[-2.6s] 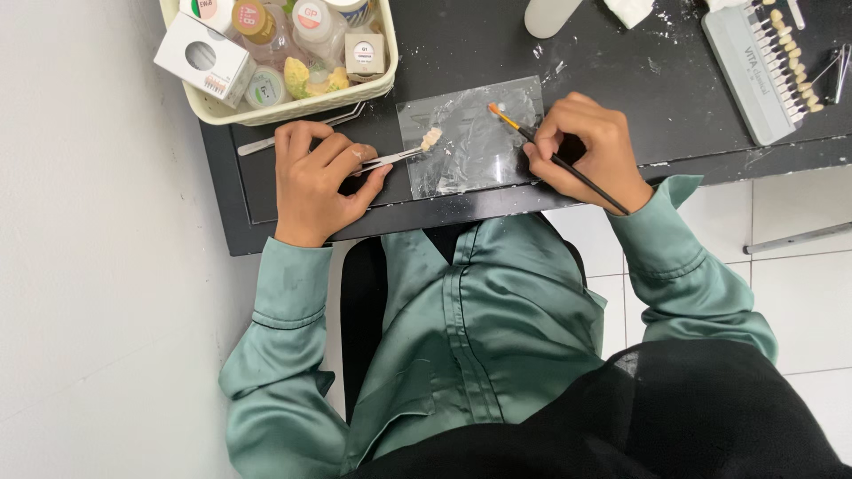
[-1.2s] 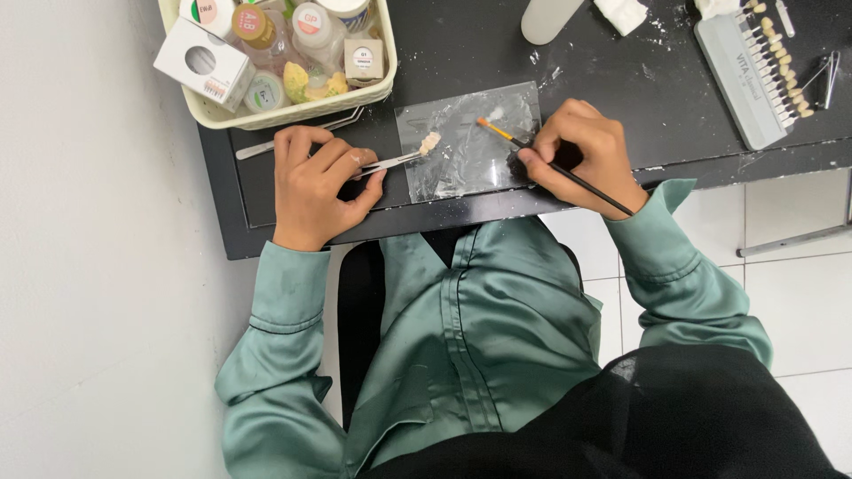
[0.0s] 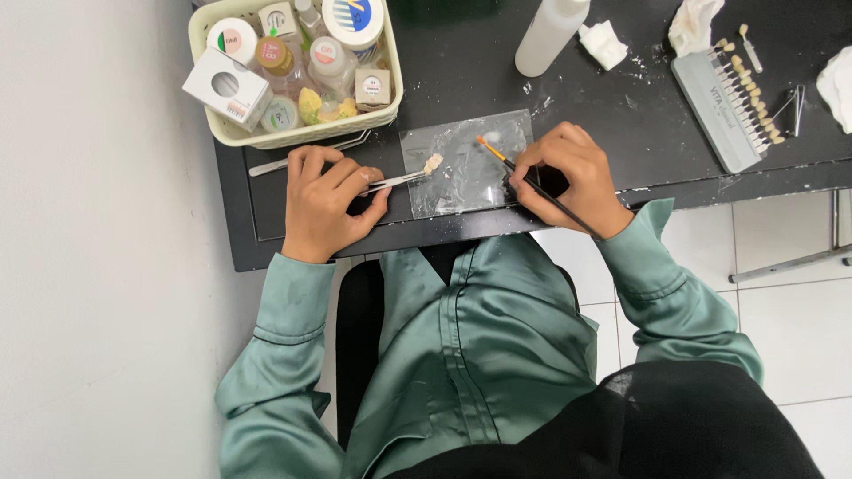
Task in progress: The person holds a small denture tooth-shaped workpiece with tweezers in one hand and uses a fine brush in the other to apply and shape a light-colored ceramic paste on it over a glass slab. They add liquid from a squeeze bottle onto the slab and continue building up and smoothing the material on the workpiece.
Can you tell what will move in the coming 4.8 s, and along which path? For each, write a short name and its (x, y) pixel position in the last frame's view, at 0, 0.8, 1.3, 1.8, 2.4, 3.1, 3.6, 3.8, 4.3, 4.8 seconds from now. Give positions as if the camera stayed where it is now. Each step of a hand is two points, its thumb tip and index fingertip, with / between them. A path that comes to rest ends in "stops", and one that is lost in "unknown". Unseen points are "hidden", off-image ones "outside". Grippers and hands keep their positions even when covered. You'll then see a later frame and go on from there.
fine black brush with orange tip: (539, 189) (552, 193) (561, 193) (568, 196) (578, 197) (574, 206) (573, 208) (573, 205) (589, 206) (586, 189)
right hand: (519, 185)/(522, 178) (526, 187)/(531, 182) (529, 178)/(547, 177) (536, 176)/(554, 177) (546, 175)/(564, 176) (542, 186)/(561, 184) (540, 189)/(559, 190) (540, 186)/(560, 185) (550, 186)/(569, 187) (547, 164)/(567, 168)

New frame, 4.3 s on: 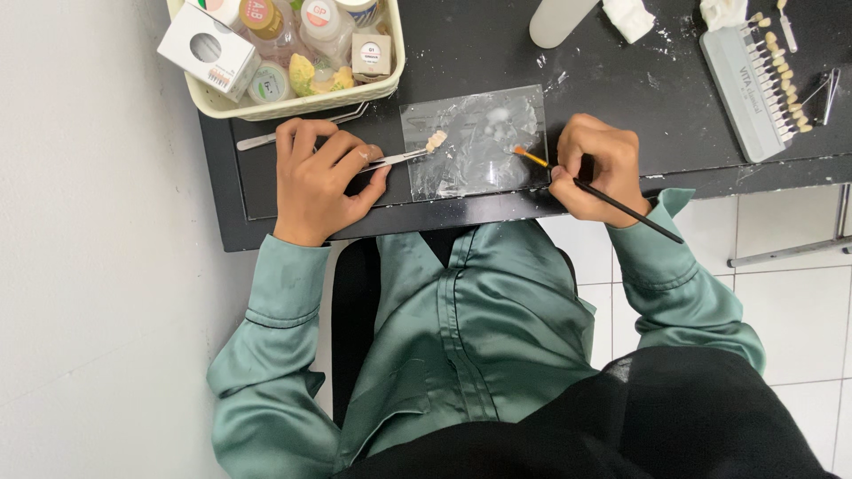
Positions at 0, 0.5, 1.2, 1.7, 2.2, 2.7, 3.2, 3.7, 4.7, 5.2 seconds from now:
fine black brush with orange tip: (598, 194) (596, 175) (584, 176) (580, 176) (578, 166) (572, 166) (554, 161) (560, 171) (536, 177) (535, 182)
metal tweezers: (390, 160) (390, 160) (390, 160) (391, 160) (390, 160) (391, 161) (391, 160) (392, 159) (359, 166) (358, 164)
cream denture tooth workpiece: (437, 140) (435, 140) (435, 140) (436, 140) (436, 141) (437, 141) (436, 141) (438, 141) (403, 147) (394, 146)
left hand: (381, 165)/(374, 161) (381, 164)/(373, 161) (381, 165)/(374, 161) (382, 164)/(374, 160) (381, 165)/(374, 161) (383, 165)/(375, 161) (383, 166)/(375, 162) (383, 165)/(375, 158) (360, 168)/(352, 163) (352, 167)/(343, 161)
right hand: (558, 171)/(578, 173) (556, 147)/(577, 152) (549, 152)/(573, 160) (543, 157)/(563, 160) (541, 141)/(567, 151) (535, 145)/(564, 154) (527, 152)/(545, 151) (536, 161)/(547, 157) (516, 174)/(522, 166) (512, 176)/(528, 173)

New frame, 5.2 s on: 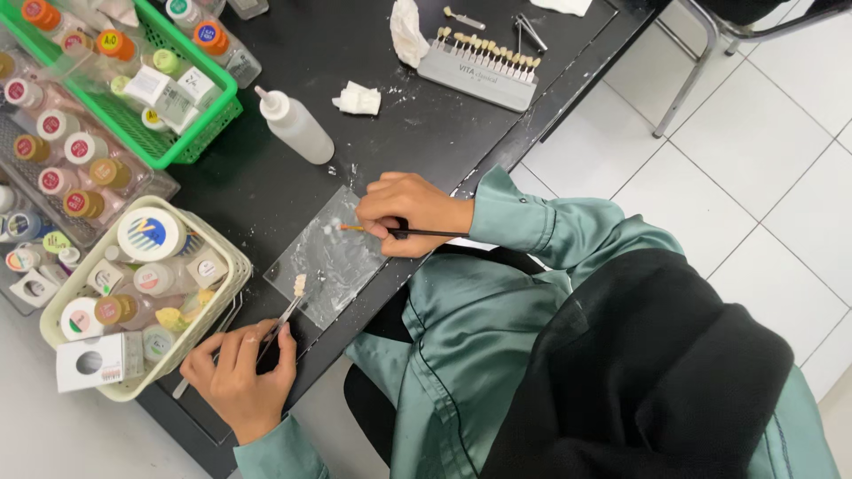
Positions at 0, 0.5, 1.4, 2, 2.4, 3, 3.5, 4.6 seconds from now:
fine black brush with orange tip: (405, 232) (412, 226) (429, 210) (426, 210) (410, 251) (394, 240) (395, 236) (420, 231)
metal tweezers: (282, 319) (288, 318) (296, 300) stops
cream denture tooth workpiece: (300, 285) (309, 282) (317, 260) stops
left hand: (280, 325)/(269, 327) (287, 323)/(276, 322) (292, 305)/(282, 312) stops
right hand: (387, 240)/(392, 232) (395, 240)/(405, 225) (401, 212)/(419, 202) (398, 210)/(418, 202) (397, 256)/(403, 250) (390, 243)/(384, 240) (388, 241)/(395, 236) (401, 225)/(419, 226)

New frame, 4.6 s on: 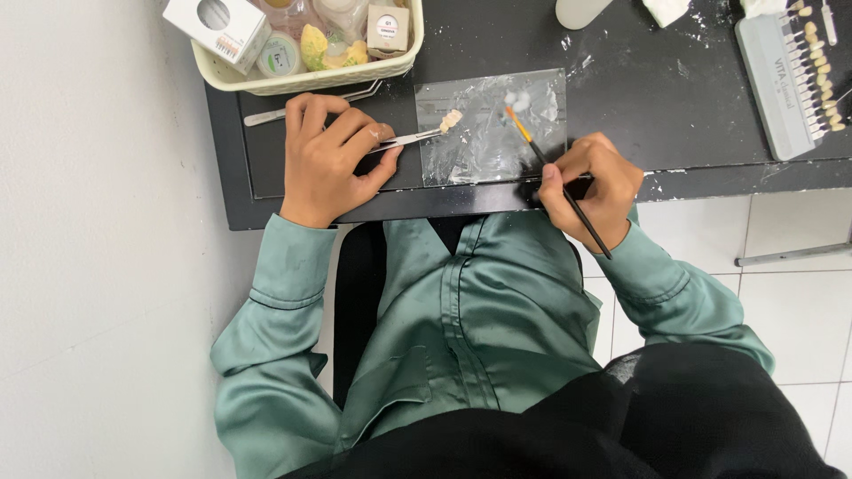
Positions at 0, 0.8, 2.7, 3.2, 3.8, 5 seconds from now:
fine black brush with orange tip: (559, 184) (545, 179) (530, 202) (527, 195) (525, 196) (536, 186)
right hand: (547, 163)/(564, 179) (534, 171)/(548, 178) (516, 194)/(534, 200) (513, 189)/(531, 195) (512, 189)/(527, 195) (519, 179)/(537, 187)

